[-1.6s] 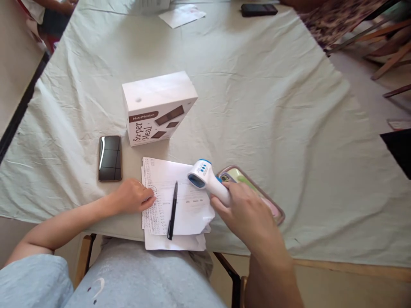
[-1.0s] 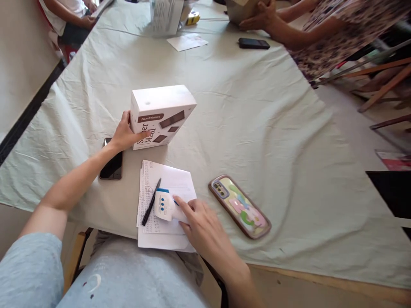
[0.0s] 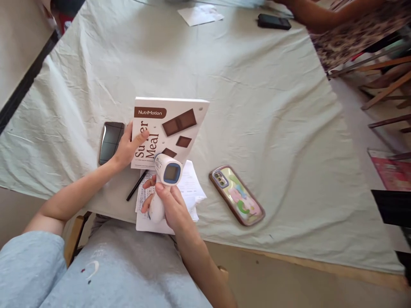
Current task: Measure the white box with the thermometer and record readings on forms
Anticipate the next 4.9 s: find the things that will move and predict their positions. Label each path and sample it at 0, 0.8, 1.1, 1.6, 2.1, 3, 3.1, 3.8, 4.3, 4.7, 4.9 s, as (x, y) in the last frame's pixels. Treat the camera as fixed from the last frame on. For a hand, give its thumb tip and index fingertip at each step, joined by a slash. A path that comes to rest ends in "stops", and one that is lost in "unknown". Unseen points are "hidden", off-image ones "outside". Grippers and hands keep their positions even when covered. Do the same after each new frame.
white Super Meal box: (168, 132) (169, 131) (169, 131) (170, 131) (171, 126) (163, 97) stops
white and blue infrared thermometer: (164, 181) (164, 182) (163, 182) (163, 182) (191, 183) (206, 175) stops
black pen: (137, 186) (137, 186) (137, 186) (137, 186) (137, 186) (130, 176) (129, 176) (189, 184) stops
left hand: (148, 130)/(146, 124) (149, 131)/(147, 124) (148, 132)/(146, 124) (149, 132)/(147, 124) (148, 130)/(143, 118) (139, 124)/(119, 86) (137, 128)/(116, 91) (149, 185)/(148, 185) stops
right hand: (155, 180)/(151, 180) (153, 180)/(150, 182) (151, 180)/(149, 182) (150, 181)/(147, 182) (189, 193)/(192, 183) (150, 169)/(141, 171) (149, 169)/(142, 172) (159, 171)/(163, 175) (159, 171)/(167, 181) stops

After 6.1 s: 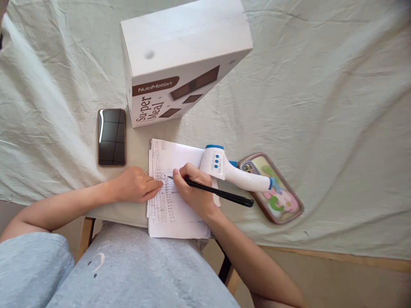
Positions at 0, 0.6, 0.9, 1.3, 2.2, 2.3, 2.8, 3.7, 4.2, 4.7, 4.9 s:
white Super Meal box: (179, 64) (179, 64) (179, 64) (179, 64) (177, 136) (174, 137) (177, 145) stops
white and blue infrared thermometer: (231, 172) (231, 172) (231, 172) (231, 172) (231, 172) (231, 172) (225, 165) (177, 212) (176, 210) stops
black pen: (212, 191) (179, 205) (166, 201) (145, 197) stops
left hand: (159, 189)/(158, 188) (159, 192)/(156, 188) (159, 191)/(154, 189) (143, 154)/(129, 110) (152, 126)/(147, 122) (150, 127)/(146, 121) (151, 143)/(145, 125) stops
right hand: (175, 170)/(185, 183) (175, 179)/(166, 176) (184, 184)/(170, 179) (187, 201)/(172, 193) (184, 202)/(168, 192) (192, 200)/(177, 188) (231, 176)/(233, 158) (164, 219)/(161, 213) (162, 217)/(161, 213) stops

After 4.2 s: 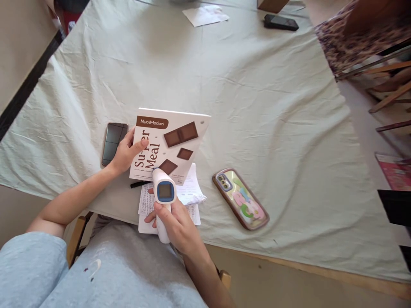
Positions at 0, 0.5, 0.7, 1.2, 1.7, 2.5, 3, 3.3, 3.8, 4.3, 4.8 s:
white Super Meal box: (168, 145) (169, 145) (169, 145) (169, 146) (166, 145) (184, 106) (179, 101) stops
white and blue infrared thermometer: (164, 198) (163, 197) (163, 197) (166, 199) (204, 172) (206, 179) stops
black pen: (141, 183) (141, 183) (141, 183) (141, 183) (141, 183) (156, 177) (154, 184) (203, 198) (188, 177) stops
left hand: (149, 140)/(147, 134) (149, 141)/(147, 132) (148, 141)/(147, 132) (149, 141)/(147, 133) (146, 142)/(145, 131) (162, 121)/(155, 94) (152, 123)/(141, 90) (152, 180)/(154, 180) (152, 183)/(153, 180) (151, 181)/(155, 178) (152, 181)/(155, 177)
right hand: (153, 200)/(152, 202) (152, 200)/(153, 203) (152, 200)/(153, 202) (156, 203)/(155, 203) (202, 179)/(208, 169) (177, 183)/(165, 172) (172, 182)/(167, 185) (174, 182)/(175, 184) (163, 169)/(169, 178) stops

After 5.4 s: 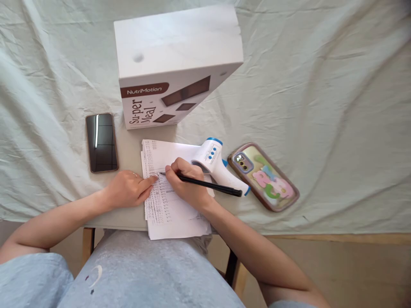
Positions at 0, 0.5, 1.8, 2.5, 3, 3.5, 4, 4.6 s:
white Super Meal box: (173, 68) (173, 68) (173, 68) (174, 133) (166, 140) (169, 143) stops
white and blue infrared thermometer: (218, 166) (218, 166) (218, 166) (214, 166) (225, 157) (174, 209) (172, 208) (174, 211)
black pen: (203, 183) (205, 181) (179, 206) stops
left hand: (151, 186)/(156, 179) (151, 187)/(155, 179) (129, 124)/(85, 48) (142, 125)/(133, 110) (133, 136)/(119, 104) (135, 141)/(124, 108) stops
right hand: (167, 166)/(177, 177) (169, 166)/(179, 177) (189, 206)/(174, 199) (221, 193)/(219, 180) (226, 176)/(230, 161) (170, 239)/(161, 216) (168, 234)/(160, 214) (170, 236)/(161, 215)

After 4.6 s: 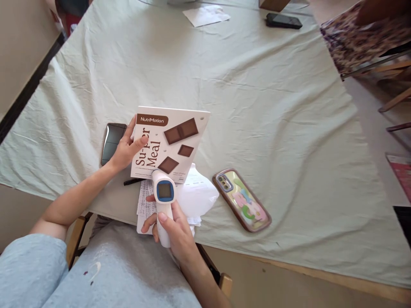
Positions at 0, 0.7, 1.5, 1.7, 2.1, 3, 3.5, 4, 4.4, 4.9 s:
white Super Meal box: (169, 144) (168, 145) (177, 111) (174, 107) stops
white and blue infrared thermometer: (164, 199) (210, 181) (202, 177) stops
black pen: (134, 181) (134, 181) (145, 177) (145, 175) (190, 178) (184, 172) (184, 174) (185, 175) (186, 176) (176, 195)
left hand: (146, 137)/(142, 117) (147, 140)/(145, 124) (150, 127)/(150, 97) (144, 124)/(131, 91) (147, 182)/(152, 181) (149, 179)/(153, 177) stops
right hand: (158, 209)/(153, 201) (198, 192)/(208, 182) (168, 178)/(160, 172) (167, 177)/(163, 179) (161, 168)/(160, 172) (162, 167)/(167, 177) (163, 168)/(168, 176) (164, 167)/(169, 177) (164, 168)/(170, 176) (174, 179)/(164, 175)

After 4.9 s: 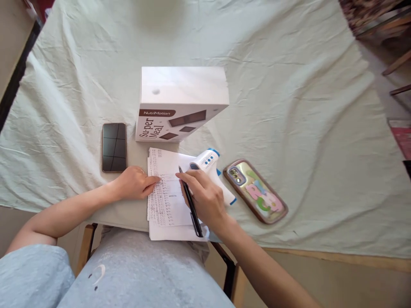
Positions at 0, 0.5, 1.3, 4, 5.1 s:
white Super Meal box: (180, 104) (180, 104) (180, 104) (181, 134) (180, 137)
white and blue infrared thermometer: (212, 172) (212, 172) (209, 167) (174, 183) (237, 167)
left hand: (155, 183)/(158, 181) (155, 182)/(157, 180) (167, 197)/(175, 193) (153, 133)/(145, 116) (154, 137)/(149, 127)
right hand: (184, 181)/(172, 177) (184, 199)/(178, 190) (206, 177)/(210, 168) (160, 187)/(161, 185) (213, 174)/(220, 176)

